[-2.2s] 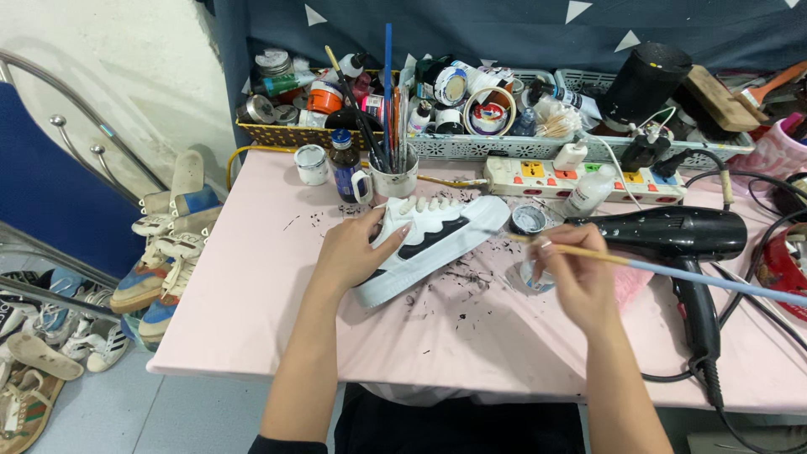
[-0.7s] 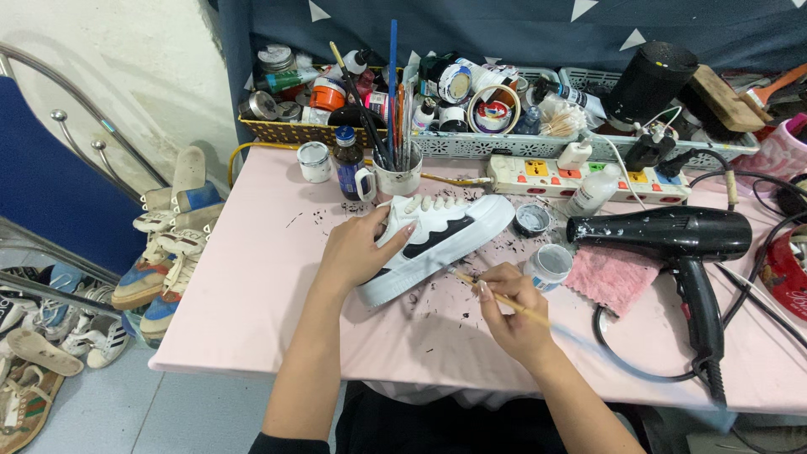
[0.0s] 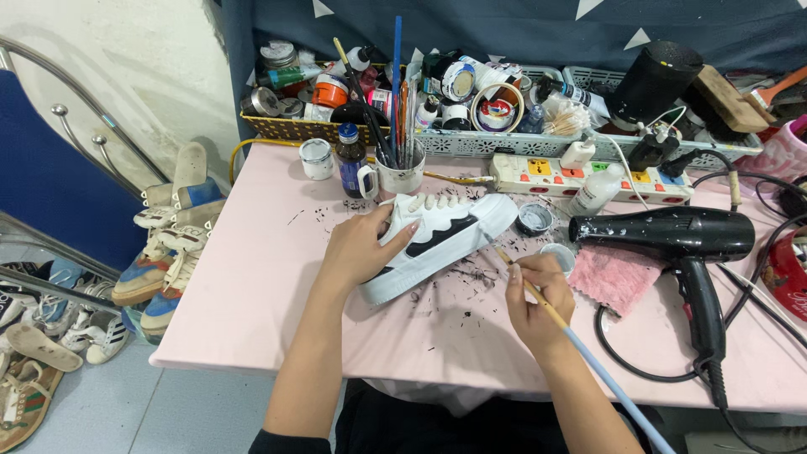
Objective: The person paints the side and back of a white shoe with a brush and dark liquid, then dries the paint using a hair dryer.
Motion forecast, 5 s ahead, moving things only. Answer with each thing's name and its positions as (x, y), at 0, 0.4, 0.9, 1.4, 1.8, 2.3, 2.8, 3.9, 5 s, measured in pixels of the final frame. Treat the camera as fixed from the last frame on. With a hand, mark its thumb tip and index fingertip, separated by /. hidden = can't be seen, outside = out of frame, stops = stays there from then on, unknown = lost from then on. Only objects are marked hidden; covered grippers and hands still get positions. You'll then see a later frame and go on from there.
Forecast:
long blue and wood paintbrush: (567, 332) (544, 344) (569, 335) (556, 325) (627, 253) (564, 288) (572, 311) (574, 310) (616, 294)
right hand: (512, 267)/(528, 273) (483, 282)/(500, 283) (517, 261)/(526, 272) (473, 292)/(487, 292) (545, 225)/(560, 231) (484, 264)/(496, 258) (513, 254)/(523, 254) (518, 250)/(526, 255) (537, 248)/(551, 251)

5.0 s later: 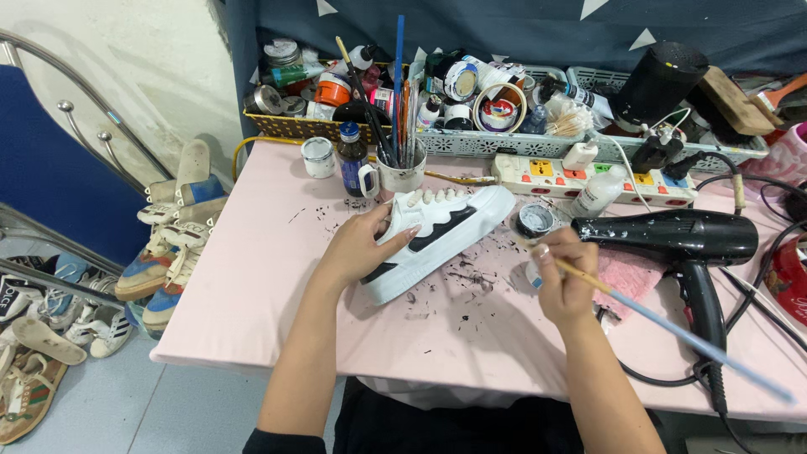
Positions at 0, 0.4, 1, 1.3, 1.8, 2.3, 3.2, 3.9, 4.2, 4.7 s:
long blue and wood paintbrush: (618, 296) (563, 315) (569, 317) (589, 317) (625, 279) (593, 316) (574, 331) stops
black hair dryer: (683, 241) (683, 241) (683, 241) (683, 241) (683, 241) (683, 241) (683, 241) (692, 236) (689, 178) (614, 185)
right hand: (538, 249)/(552, 252) (502, 282)/(513, 281) (505, 280)/(520, 281) (529, 254)/(538, 261) (542, 246)/(553, 248) (501, 280)/(511, 281) (587, 280)/(585, 261) (679, 294)/(702, 292) (673, 258)/(708, 228) (626, 251)/(654, 219)

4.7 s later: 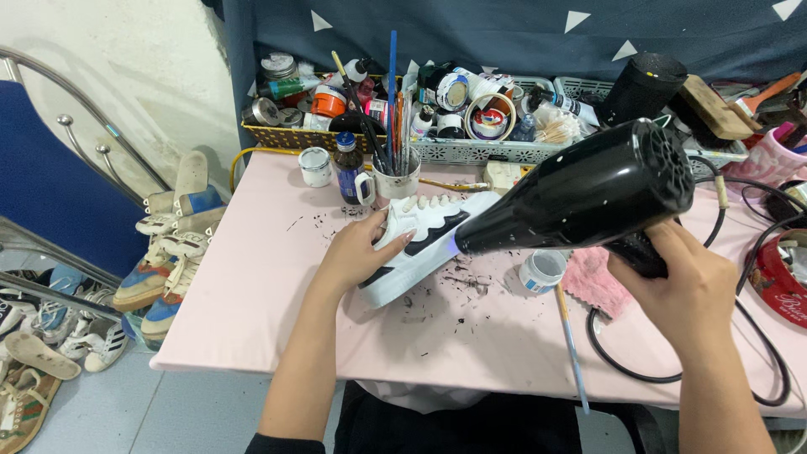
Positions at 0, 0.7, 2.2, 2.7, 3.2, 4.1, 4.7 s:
white and black sneaker: (426, 240) (427, 239) (430, 237) (422, 238) (421, 238) (402, 244) (422, 247)
black hair dryer: (599, 192) (631, 178) (630, 98) (630, 83) (611, 77) (556, 118) (715, 151)
left hand: (409, 241)/(389, 219) (409, 239)/(390, 212) (410, 236)/(398, 216) (395, 238)/(385, 226) (396, 239)/(383, 227) (396, 238)/(379, 235) (400, 245)/(379, 225)
right hand: (613, 254)/(638, 223) (642, 246)/(669, 222) (658, 173)/(672, 128) (644, 153)/(658, 114) (622, 154)/(632, 108) (581, 188)/(587, 144) (696, 222)/(728, 209)

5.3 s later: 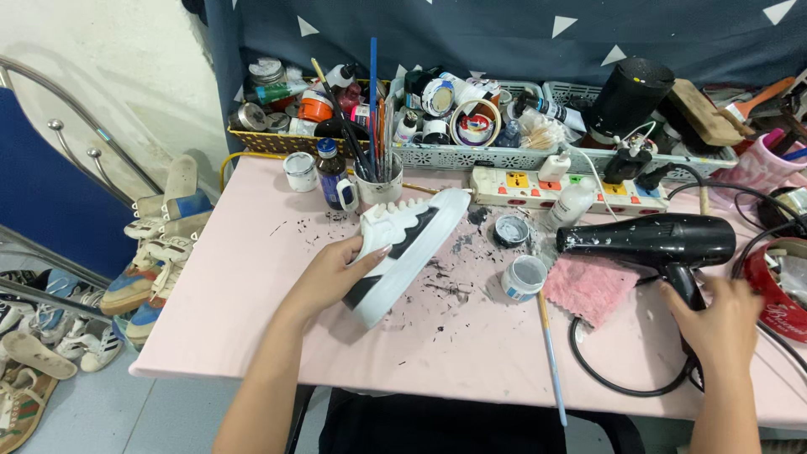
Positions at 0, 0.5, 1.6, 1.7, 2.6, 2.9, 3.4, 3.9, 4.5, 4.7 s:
white and black sneaker: (403, 250) (412, 261) (445, 240) (444, 235) (453, 221) (449, 221) (444, 221) (451, 222) stops
long blue and wood paintbrush: (549, 343) (549, 343) (614, 267) (624, 264) (604, 220) (604, 208) (641, 230) (659, 323) (663, 326) (657, 303)
left hand: (381, 256)/(383, 255) (410, 288)/(404, 247) (394, 256)/(416, 227) (396, 251)/(417, 222) (425, 242)/(426, 205) (420, 242)/(426, 207) (414, 241)/(416, 207) (425, 243)/(422, 211) stops
right hand: (670, 288)/(713, 275) (554, 320)/(556, 294) (613, 263)/(634, 244) (619, 233)/(635, 232) (546, 221)/(552, 224) (548, 217)/(555, 222) (585, 208)/(581, 215) (554, 261)/(575, 259) (554, 253)/(574, 261) (549, 245)/(569, 252)

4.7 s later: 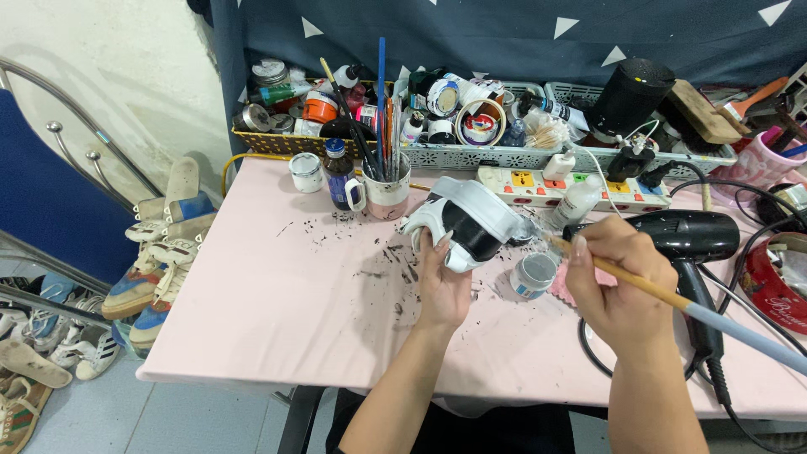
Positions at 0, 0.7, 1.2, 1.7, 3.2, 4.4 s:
white and black sneaker: (464, 223) (471, 225) (462, 240) (459, 253) stops
long blue and wood paintbrush: (675, 300) (674, 282) (712, 295) (644, 371) (580, 408) (590, 396)
left hand: (444, 243)/(438, 210) (452, 251)/(445, 214) (447, 251)/(441, 227) (449, 263)/(454, 234) (445, 271)/(457, 254) (451, 269)/(460, 257)
right hand: (572, 243)/(592, 249) (559, 231)/(577, 233) (648, 272)/(668, 270) (549, 330)/(570, 323) (523, 364)/(539, 363) (527, 351)/(545, 349)

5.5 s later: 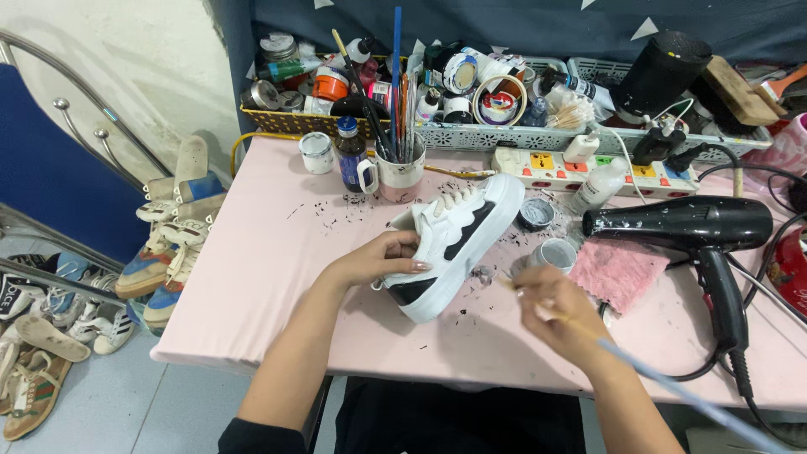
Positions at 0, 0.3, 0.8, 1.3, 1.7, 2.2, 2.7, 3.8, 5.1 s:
long blue and wood paintbrush: (605, 344) (590, 340) (607, 339) (601, 342) (693, 295) (633, 193) (640, 176) (599, 312) (584, 332)
left hand: (423, 270)/(433, 252) (419, 267)/(428, 247) (419, 264)/(429, 248) (417, 261)/(429, 246) (421, 251)/(424, 254) stops
right hand: (516, 303)/(527, 294) (493, 326)/(502, 314) (509, 308)/(525, 303) (501, 309)/(515, 303) (607, 244)/(622, 252) (577, 211)/(585, 203) (573, 204)/(580, 201) (508, 301)/(519, 300) (487, 315)/(502, 306)

